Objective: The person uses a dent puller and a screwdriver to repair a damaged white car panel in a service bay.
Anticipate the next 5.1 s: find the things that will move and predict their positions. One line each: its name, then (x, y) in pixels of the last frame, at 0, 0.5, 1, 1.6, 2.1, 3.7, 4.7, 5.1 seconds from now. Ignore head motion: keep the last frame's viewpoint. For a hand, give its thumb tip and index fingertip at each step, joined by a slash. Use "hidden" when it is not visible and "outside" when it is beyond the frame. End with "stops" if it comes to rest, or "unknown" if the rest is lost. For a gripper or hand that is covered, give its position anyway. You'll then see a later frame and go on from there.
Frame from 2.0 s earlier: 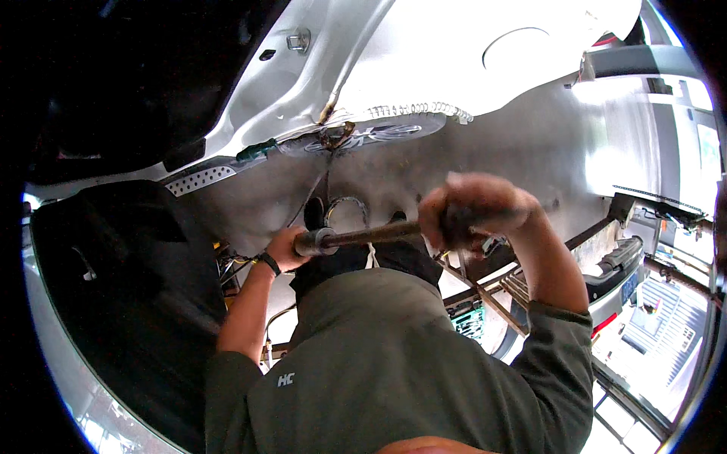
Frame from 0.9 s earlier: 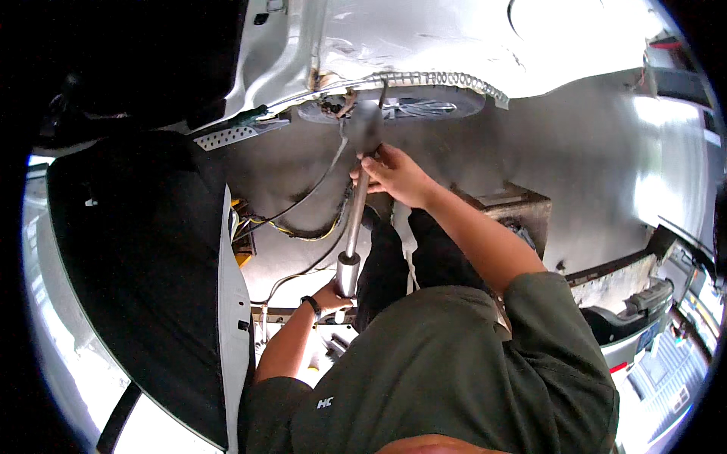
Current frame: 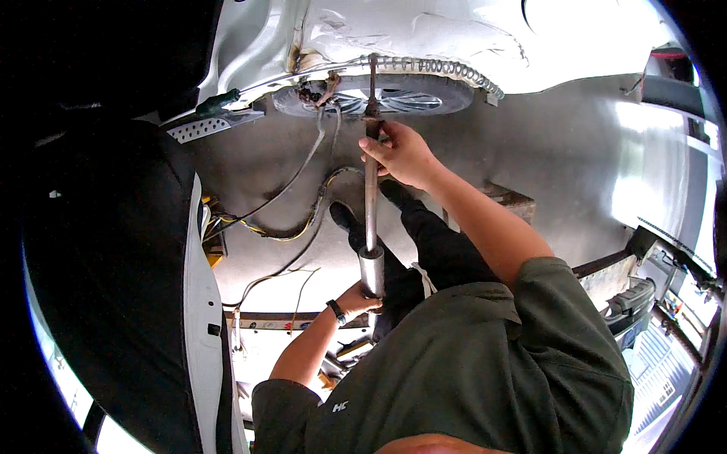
metal slide hammer dent puller: (371, 199) (386, 194) (378, 200) (395, 197) (401, 201) (410, 196) (398, 222) (405, 199)
left hand: (384, 305)/(383, 293) (405, 312)/(395, 295) (397, 316)/(386, 295) (413, 329)/(395, 307) (422, 320)/(410, 317) (420, 324)/(409, 325) (410, 329)/(400, 324) (406, 326)/(396, 323)
right hand: (363, 143)/(369, 140) (366, 191)/(372, 198) (359, 265)/(365, 267) (379, 279)/(383, 272) (389, 277)/(388, 272) (393, 266)/(382, 245) (369, 153)/(359, 143) (382, 266)/(378, 258)

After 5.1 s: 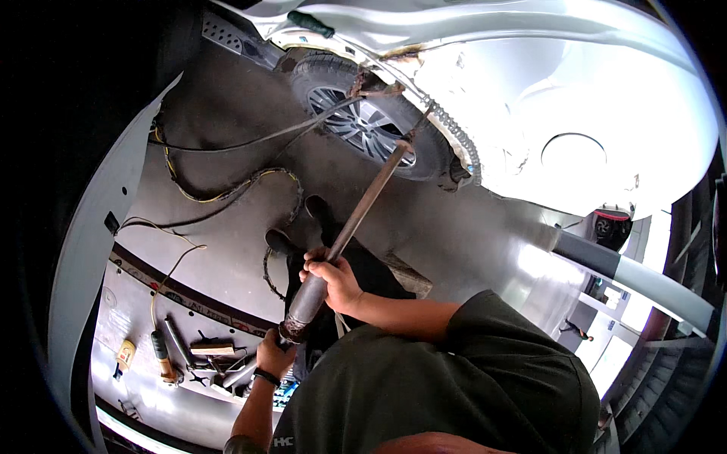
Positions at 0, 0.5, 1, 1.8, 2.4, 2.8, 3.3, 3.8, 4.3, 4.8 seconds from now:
metal slide hammer dent puller: (357, 219) (354, 209) (339, 207) (300, 181) (288, 181) (308, 184) (314, 186) (317, 189) (332, 194) (403, 222)
long green-handled screwdriver: (359, 50) (359, 50) (359, 50) (342, 60) (357, 61) (362, 62) (377, 67) (379, 70) (384, 68) (381, 65)
left hand: (292, 343)/(280, 337) (280, 213)/(276, 191) (184, 62)/(170, 49) (285, 14)/(282, 22) (291, 12)/(284, 16) (298, 13)/(292, 13) (311, 12)/(303, 14) (316, 8)/(300, 14) (319, 9)/(307, 14) (247, 27)/(251, 33)
right hand: (313, 267)/(311, 258) (307, 267)/(306, 257) (302, 256)/(292, 263) (256, 227)/(242, 233) (247, 214)/(237, 221) (261, 216)/(250, 224) (270, 215)/(258, 223) (275, 217)/(262, 226) (287, 216)/(276, 222) (348, 238)/(338, 244)

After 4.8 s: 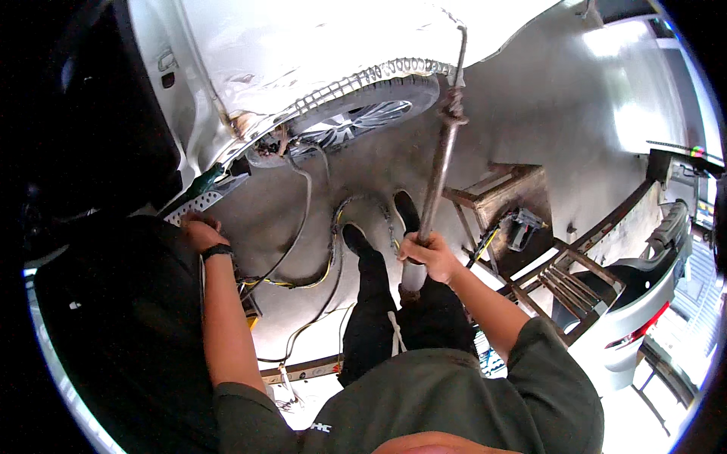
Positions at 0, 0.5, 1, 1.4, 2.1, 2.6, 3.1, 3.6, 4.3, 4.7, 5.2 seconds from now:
metal slide hammer dent puller: (436, 182) (433, 214) (406, 211) (406, 211) (402, 213) (406, 219) (402, 215) (406, 216) (449, 268) (471, 260) (235, 283)
left hand: (188, 216)/(196, 210) (379, 301)/(379, 301) (396, 304)/(393, 305) (426, 347)/(432, 332) (463, 359)/(461, 364) (461, 363)/(465, 359) (465, 343)/(474, 348) (458, 348)/(468, 349) (431, 350)/(428, 349) (345, 255)/(347, 236) (342, 270)/(340, 247)
right hand: (403, 247)/(403, 257) (434, 270)/(436, 283) (411, 270)/(417, 285) (408, 271)/(414, 283) (397, 276)/(397, 264) (416, 299)/(420, 294) (390, 259)/(405, 242) (380, 240)/(390, 224) (442, 332)/(445, 330) (425, 288)/(425, 289) (285, 285)/(278, 271)

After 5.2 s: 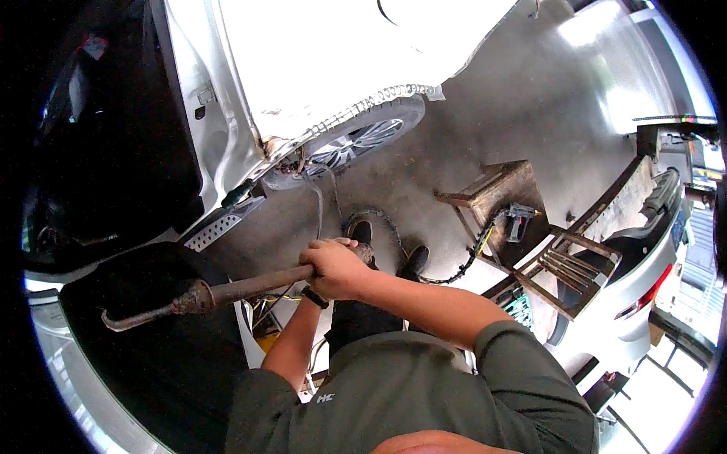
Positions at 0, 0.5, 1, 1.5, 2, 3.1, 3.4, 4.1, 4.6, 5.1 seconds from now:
metal slide hammer dent puller: (267, 281) (245, 264) (253, 266) (239, 283) (244, 294) (231, 251) (222, 244) (227, 234) (232, 237) (239, 237)
long green-handled screwdriver: (273, 165) (273, 165) (273, 165) (270, 164) (254, 197) (462, 173) (496, 149) (477, 115) (451, 100) (443, 99)
left hand: (358, 266)/(354, 248) (343, 268)/(338, 252) (348, 281)/(340, 263) (330, 285)/(321, 268) (332, 296)/(324, 279) (329, 288)/(324, 273) (316, 287)/(312, 272) (312, 263)/(308, 251) (319, 265)/(314, 254) (342, 268)/(332, 255)
right hand: (312, 275)/(306, 264) (287, 281)/(287, 268) (296, 236)/(289, 227) (265, 165)/(264, 172) (240, 206)/(240, 212) (480, 224)/(479, 213) (522, 190)/(522, 177) (515, 133)/(507, 127) (486, 103)/(478, 94) (483, 100)/(477, 89)

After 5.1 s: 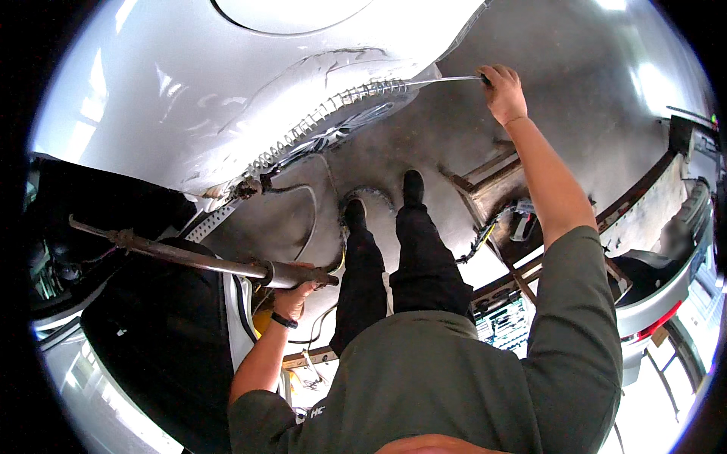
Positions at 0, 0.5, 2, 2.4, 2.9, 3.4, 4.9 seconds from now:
metal slide hammer dent puller: (214, 264) (224, 261) (338, 245) (469, 224) (515, 181) (526, 197) (545, 221)
white car door with black inner trim: (153, 352) (153, 352) (153, 352) (153, 352) (153, 352) (153, 352) (87, 230)
left hand: (314, 285)/(306, 269) (321, 288)/(312, 270) (338, 290)/(333, 271) (384, 284)/(381, 247) (406, 291)/(387, 271) (410, 335)/(404, 329) (127, 232)/(105, 235)
right hand: (488, 83)/(481, 67) (486, 80)/(478, 66) (322, 294)/(311, 264) (396, 244)/(388, 257) (477, 200)/(477, 221) (480, 218)/(481, 233) (503, 212)/(496, 227)

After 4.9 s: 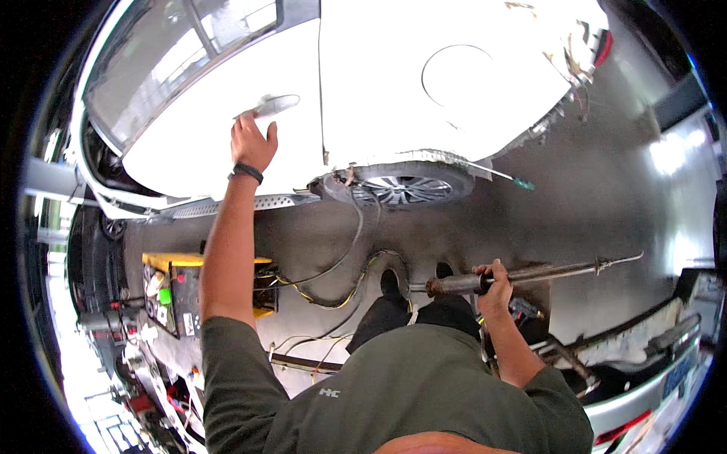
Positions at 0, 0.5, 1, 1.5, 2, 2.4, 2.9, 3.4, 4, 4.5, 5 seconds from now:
metal slide hammer dent puller: (528, 276) (514, 334) (542, 321) (552, 300) (471, 251) (426, 255) (434, 255) (424, 274) (382, 243) stops
white car door with black inner trim: (233, 102) (235, 126) (257, 113) (269, 96) (284, 169) stops
worn wooden chair: (532, 329) (532, 329) (532, 329) (532, 329) (532, 329) (532, 329) (532, 329) (532, 329) (549, 357) (552, 348) (569, 312)
left hand: (271, 126)/(255, 114) (258, 148)/(240, 134) (281, 122)/(244, 102) (298, 86)/(272, 63) (354, 253)/(351, 252) (394, 361)/(403, 362) (432, 365)/(428, 361) (417, 363)/(414, 362) (374, 336)/(369, 336) (374, 327)/(370, 326) (379, 342)/(374, 341)
right hand: (499, 261)/(492, 271) (488, 312)/(478, 318) (515, 300)/(508, 309) (522, 285)/(516, 295) (436, 257)/(436, 271) (404, 283)/(411, 296) (420, 274)/(428, 286) (420, 284)/(418, 282) (592, 382)/(602, 385) (581, 373)/(589, 375) (612, 334)/(618, 339)

